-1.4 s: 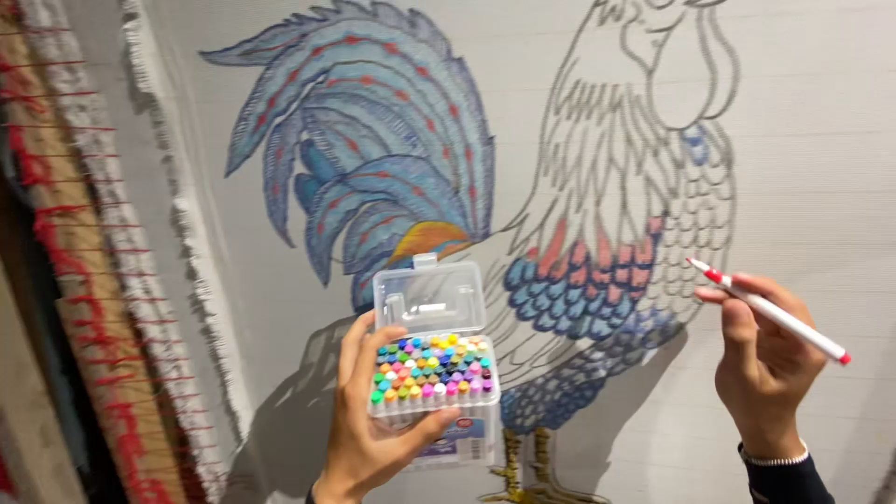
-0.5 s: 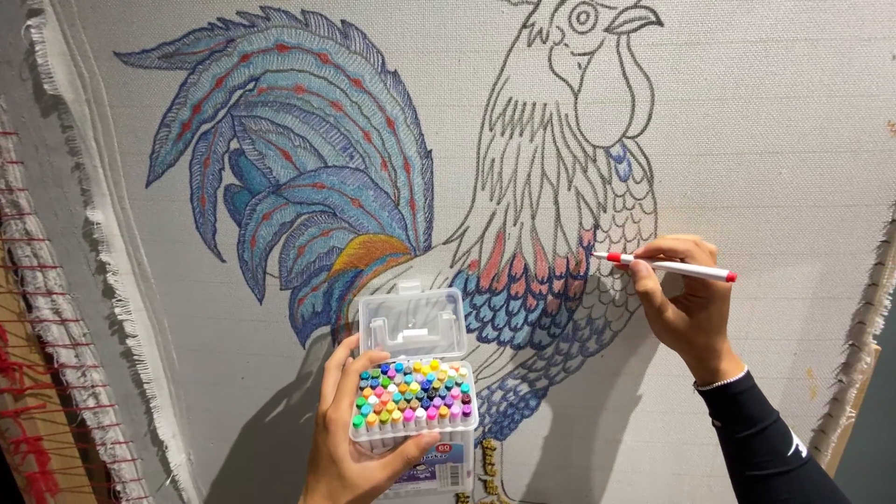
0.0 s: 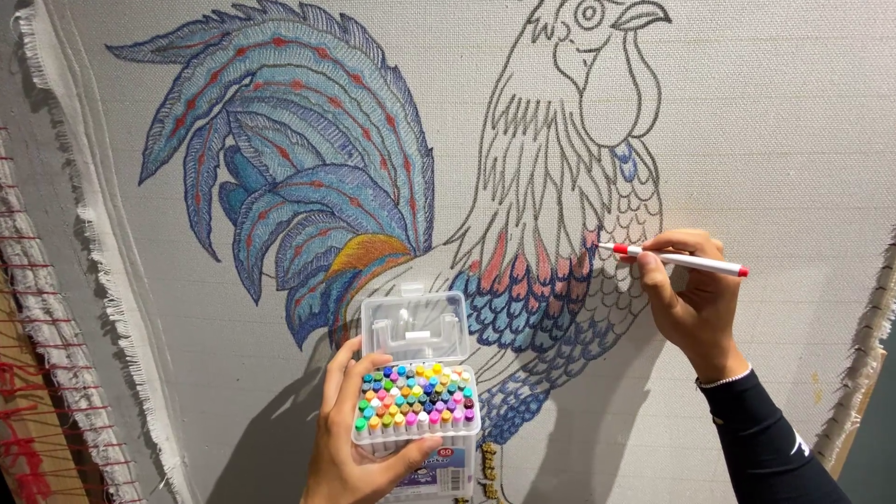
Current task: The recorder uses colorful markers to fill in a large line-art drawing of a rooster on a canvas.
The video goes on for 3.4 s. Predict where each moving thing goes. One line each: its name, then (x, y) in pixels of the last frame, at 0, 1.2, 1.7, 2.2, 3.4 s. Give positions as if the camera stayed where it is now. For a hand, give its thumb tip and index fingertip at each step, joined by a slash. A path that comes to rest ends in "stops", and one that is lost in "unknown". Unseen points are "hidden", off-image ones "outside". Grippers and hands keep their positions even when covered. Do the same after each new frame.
white marker with red ends: (673, 259) (685, 245) stops
right hand: (642, 258)/(649, 251) (659, 245)/(658, 238) (666, 241)/(663, 234) stops

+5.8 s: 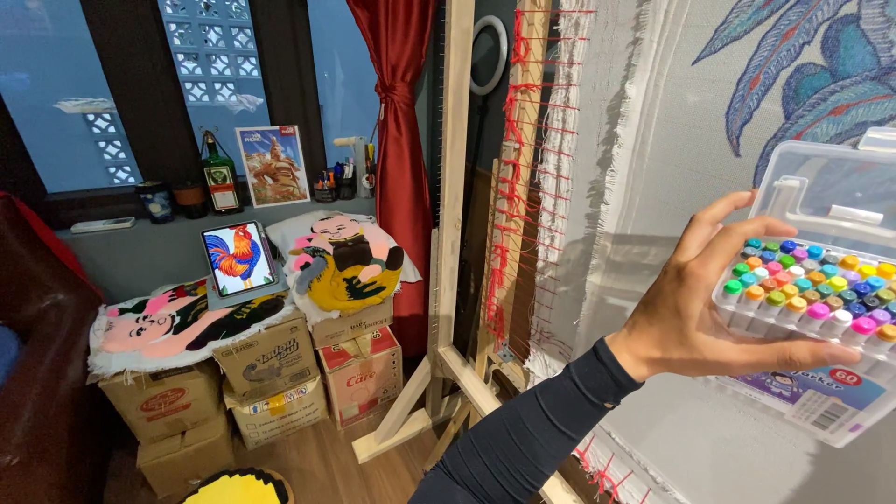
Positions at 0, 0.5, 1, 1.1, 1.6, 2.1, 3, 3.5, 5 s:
clear plastic case of colored markers: (819, 291) (833, 297) (833, 305) (822, 315) (817, 331) (800, 330) (807, 348) (807, 370) (790, 399)
white marker with red ends: hidden hidden hidden outside hidden hidden outside outside (884, 354)
left hand: (804, 370)/(763, 255) (808, 378)/(773, 269) (817, 381)/(774, 255) (811, 385)/(769, 260) (812, 400)/(782, 277) (795, 395)/(772, 282) (798, 415)/(773, 289) (795, 441)/(774, 298) (769, 450)/(764, 335)

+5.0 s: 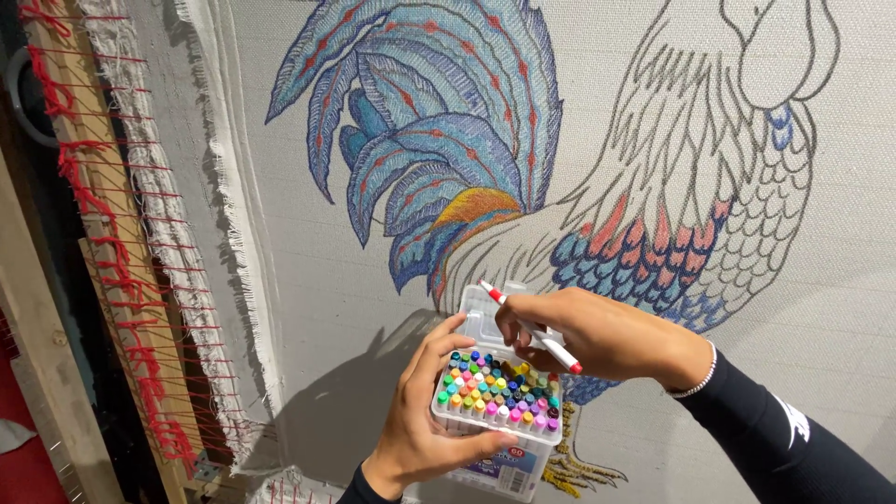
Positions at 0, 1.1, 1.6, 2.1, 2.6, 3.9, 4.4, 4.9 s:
clear plastic case of colored markers: (501, 388) (520, 401) (514, 365) (484, 354) (495, 358) (496, 371) (496, 387) (504, 386)
white marker with red ends: (531, 328) (517, 312) (526, 253) (502, 250) (498, 252) (506, 261) (511, 274) (519, 277)
small pinkish-red marker cap: hidden (468, 327) (448, 315) (417, 315) (429, 317) (432, 321) (436, 333) (441, 334)
left hand: (507, 441)/(468, 342) (528, 456)/(482, 357) (536, 421)/(460, 329) (500, 417)/(427, 331) (512, 419)/(438, 334) (518, 428)/(444, 335) (522, 441)/(445, 341) (530, 447)/(452, 343)
right hand: (533, 356)/(510, 336) (504, 338)/(486, 303) (519, 253)/(493, 253) (484, 263)/(471, 263) (480, 263)/(468, 268) (493, 274)/(478, 275) (499, 289)/(475, 289) (506, 292)/(482, 289)

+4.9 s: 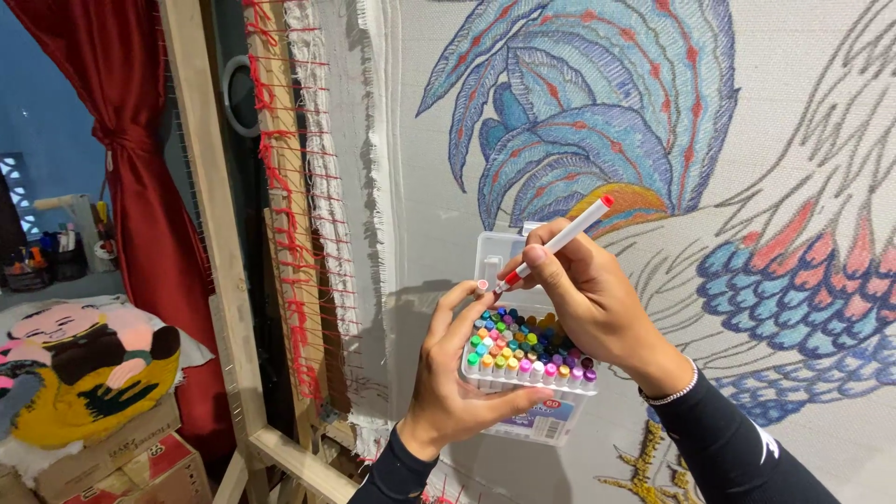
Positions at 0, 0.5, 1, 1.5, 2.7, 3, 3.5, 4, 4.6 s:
clear plastic case of colored markers: (531, 342) (533, 340) (533, 341) (535, 339) (548, 316) (545, 314) (547, 318) (555, 321) (529, 341)
white marker with red ends: (554, 244) (558, 243) (556, 243) (558, 243) (558, 226) (554, 225) (556, 229) (566, 232) (626, 272)
small pinkish-red marker cap: (482, 286) (486, 283) (484, 284) (487, 283) (494, 266) (492, 267) (493, 270) (501, 272) (483, 295)
left hand: (543, 398)/(492, 297) (547, 397)/(495, 295) (547, 394)/(495, 296) (548, 395)/(496, 295) (552, 373)/(498, 289) (547, 373)/(494, 291) (550, 376)/(498, 297) (558, 381)/(506, 298) (546, 398)/(497, 306)
right hand: (537, 254)/(522, 252) (540, 253)/(525, 250) (540, 254)/(524, 250) (541, 254)/(525, 252) (550, 224)/(538, 229) (546, 223)/(534, 228) (549, 227)/(537, 231) (561, 228)/(550, 235) (601, 277)/(589, 279)

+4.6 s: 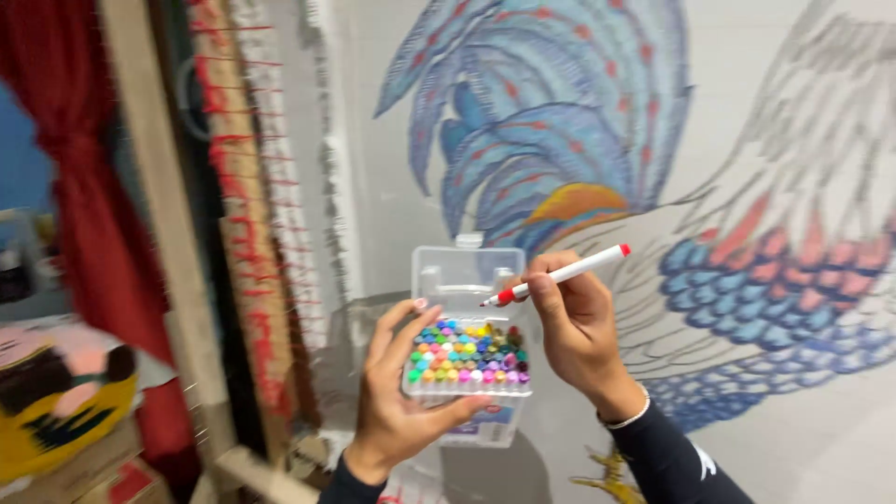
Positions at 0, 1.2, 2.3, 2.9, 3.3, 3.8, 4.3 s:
clear plastic case of colored markers: (468, 347) (477, 361) (485, 362) stops
white marker with red ends: (557, 276) (668, 311) (716, 308) (727, 325) (717, 305) stops
small pinkish-red marker cap: (421, 304) (433, 313) (444, 315) (442, 314) stops
left hand: (485, 402)/(436, 314) (487, 413)/(449, 323) (496, 416)/(459, 325) (495, 414)/(458, 324) stops
right hand: (534, 282)/(524, 283) (635, 303)/(636, 289) (683, 290)/(695, 277) (699, 305)/(700, 294) (685, 286)/(695, 275) stops

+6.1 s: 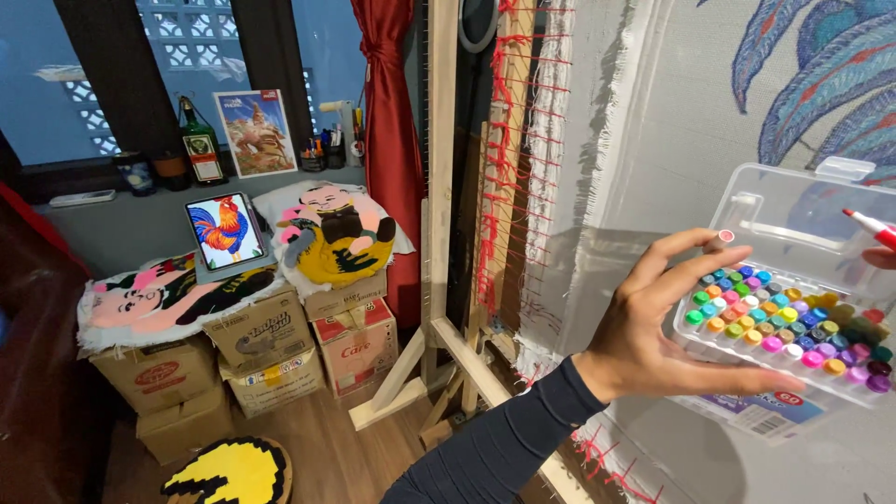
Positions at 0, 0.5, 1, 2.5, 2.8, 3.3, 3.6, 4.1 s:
clear plastic case of colored markers: (792, 316) (802, 321) (775, 319) (744, 337) (740, 340) (736, 344) (738, 346) (734, 352)
white marker with red ends: hidden (857, 240) hidden outside outside outside outside outside
small pinkish-red marker cap: (724, 238) (736, 247) (710, 247) (693, 269) (690, 271) (687, 274) stops
left hand: (757, 391)/(723, 272) (769, 400)/(733, 280) (755, 390)/(719, 272) (741, 404)/(712, 286) (738, 406)/(707, 289) (735, 408)/(707, 292) (738, 411)/(707, 294) (733, 415)/(706, 299)

